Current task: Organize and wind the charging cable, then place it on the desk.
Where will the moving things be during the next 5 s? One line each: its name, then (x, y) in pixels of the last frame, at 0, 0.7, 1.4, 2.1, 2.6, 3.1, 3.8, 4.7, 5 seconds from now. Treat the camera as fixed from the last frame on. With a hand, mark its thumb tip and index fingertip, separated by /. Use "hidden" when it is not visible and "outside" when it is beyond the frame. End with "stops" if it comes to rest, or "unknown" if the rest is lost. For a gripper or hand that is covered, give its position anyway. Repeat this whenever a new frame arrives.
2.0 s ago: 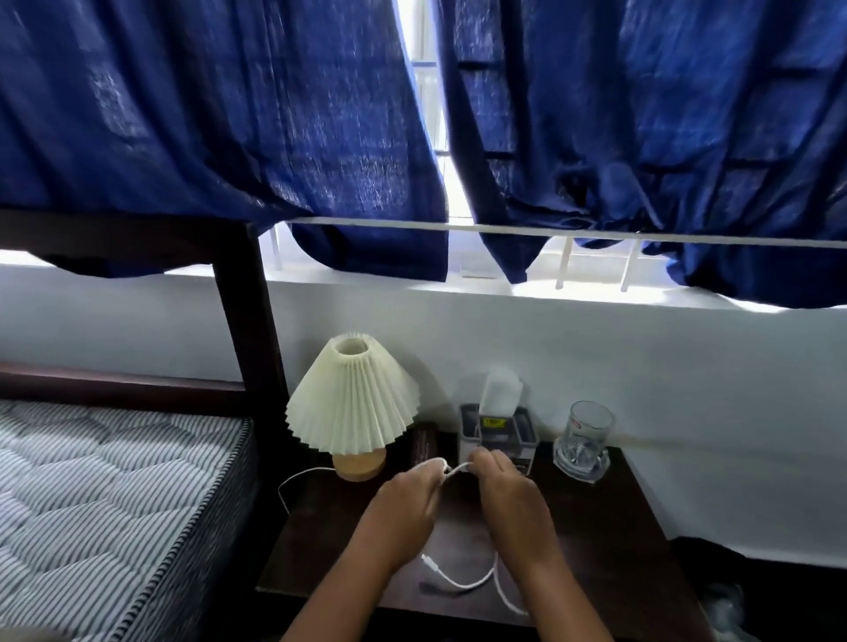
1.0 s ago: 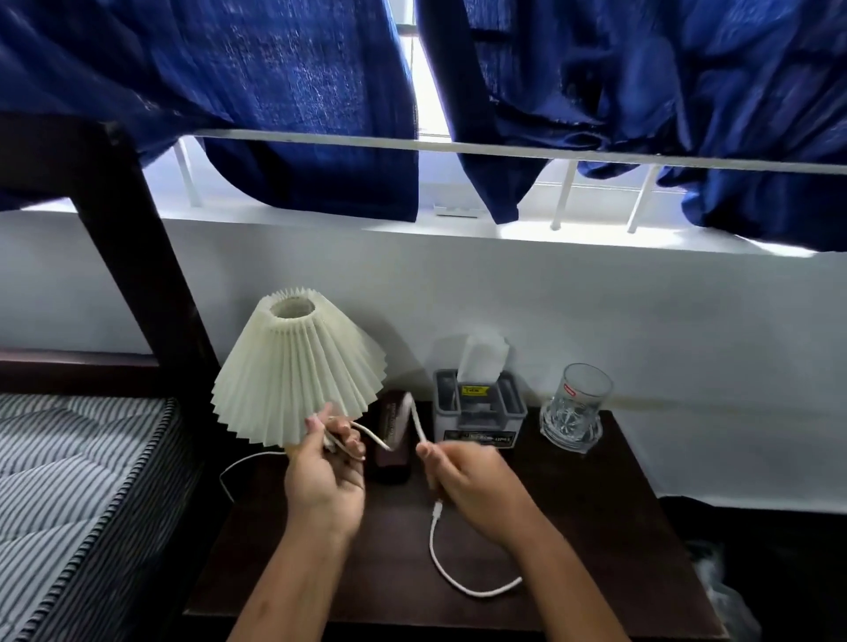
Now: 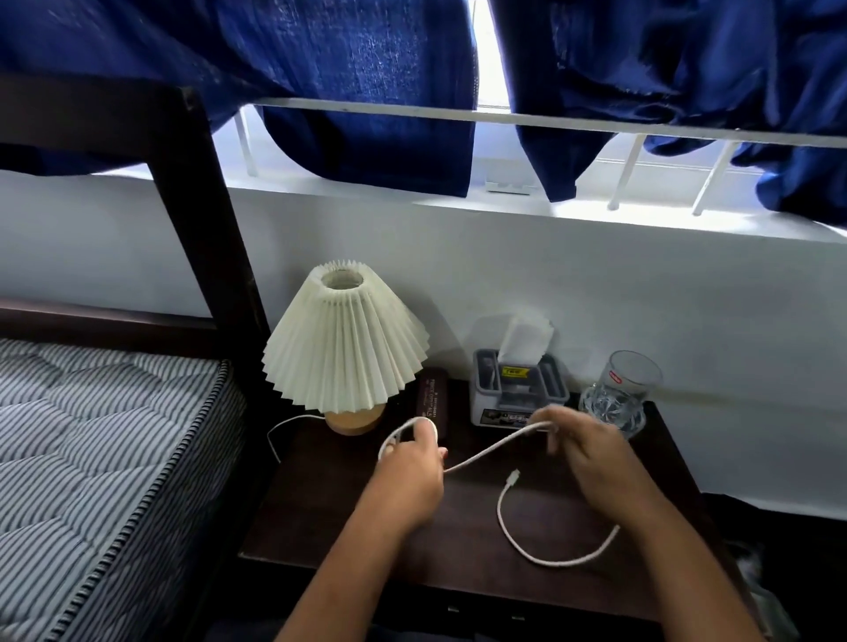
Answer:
white charging cable: (470, 459) (490, 463) (466, 420) (414, 391) (481, 436) (386, 372) (496, 439) (474, 427) (477, 431)
left hand: (440, 443)/(434, 440) (461, 432)/(457, 448) (447, 381)/(497, 381) (443, 397)/(434, 358) (478, 402)/(529, 420) (401, 366)/(433, 368) (484, 394)/(541, 425) (444, 381)/(465, 413) (448, 387)/(464, 415)
right hand: (556, 433)/(525, 433) (576, 439)/(560, 450) (514, 459)/(491, 443) (436, 463)/(431, 460) (517, 406)/(510, 419) (431, 465)/(432, 465) (505, 412)/(492, 398) (475, 437)/(481, 395) (480, 456)/(488, 402)

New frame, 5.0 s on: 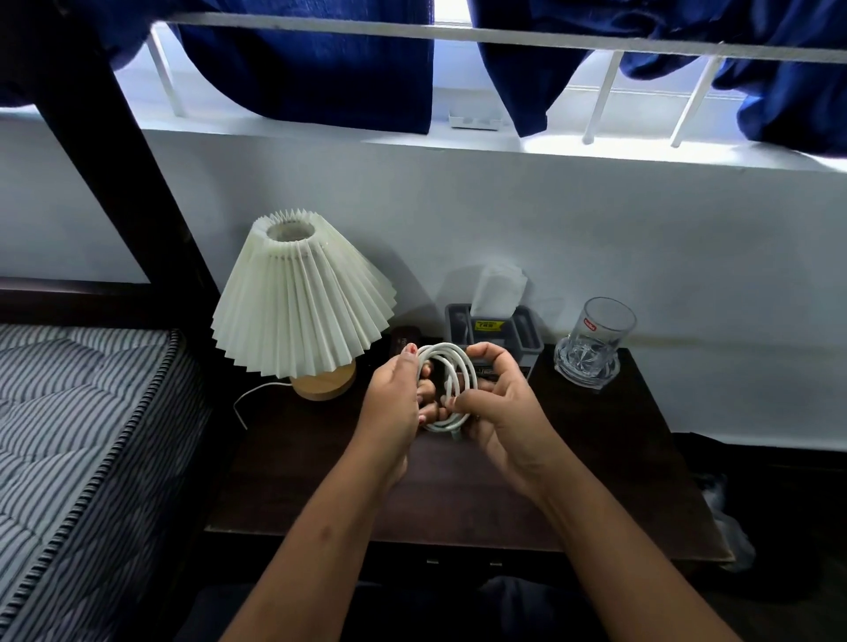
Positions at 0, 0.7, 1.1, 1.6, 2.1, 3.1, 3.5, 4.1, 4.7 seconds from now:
white charging cable: (445, 387) (450, 396) (443, 398) (455, 389) (441, 370) (438, 373) (447, 381) (450, 402) (483, 407)
left hand: (413, 342)/(430, 370) (419, 348)/(446, 377) (413, 349)/(435, 376) (416, 342)/(439, 375) (404, 335)/(430, 362) (398, 349)/(422, 368) (432, 358)/(446, 375) (427, 415)/(430, 411) (469, 423)/(467, 415)
right hand: (448, 412)/(455, 355) (442, 414)/(449, 373) (442, 402)/(436, 390) (511, 348)/(488, 367) (447, 378)/(439, 381) (451, 396)/(452, 375) (455, 383)/(457, 376) (470, 410)/(474, 390) (504, 420)/(500, 397)

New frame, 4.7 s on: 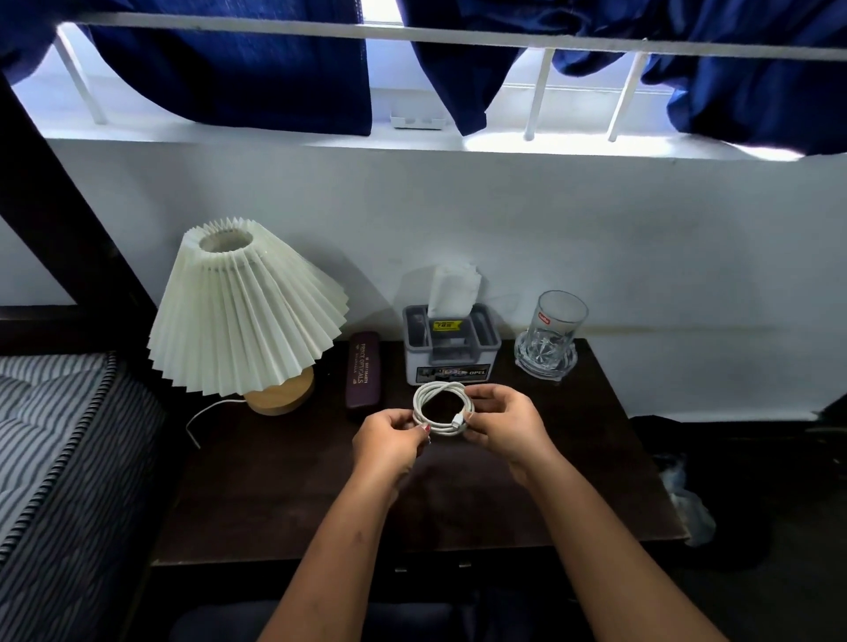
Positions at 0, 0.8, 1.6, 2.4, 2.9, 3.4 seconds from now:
white charging cable: (442, 408) (522, 392) (517, 387) (471, 395) (491, 384) (503, 373)
clear drinking glass with coaster: (551, 336) (554, 335) (576, 335) stops
left hand: (430, 425)/(427, 417) (513, 406)/(505, 404) (512, 399)/(507, 400) (469, 406)/(464, 407) (484, 396)/(481, 396) (497, 407)/(497, 380)
right hand: (463, 419)/(458, 396) (554, 383)/(561, 363) (577, 373)/(580, 365) (472, 330)/(481, 327) (508, 389)/(506, 387) (521, 377)/(520, 376)

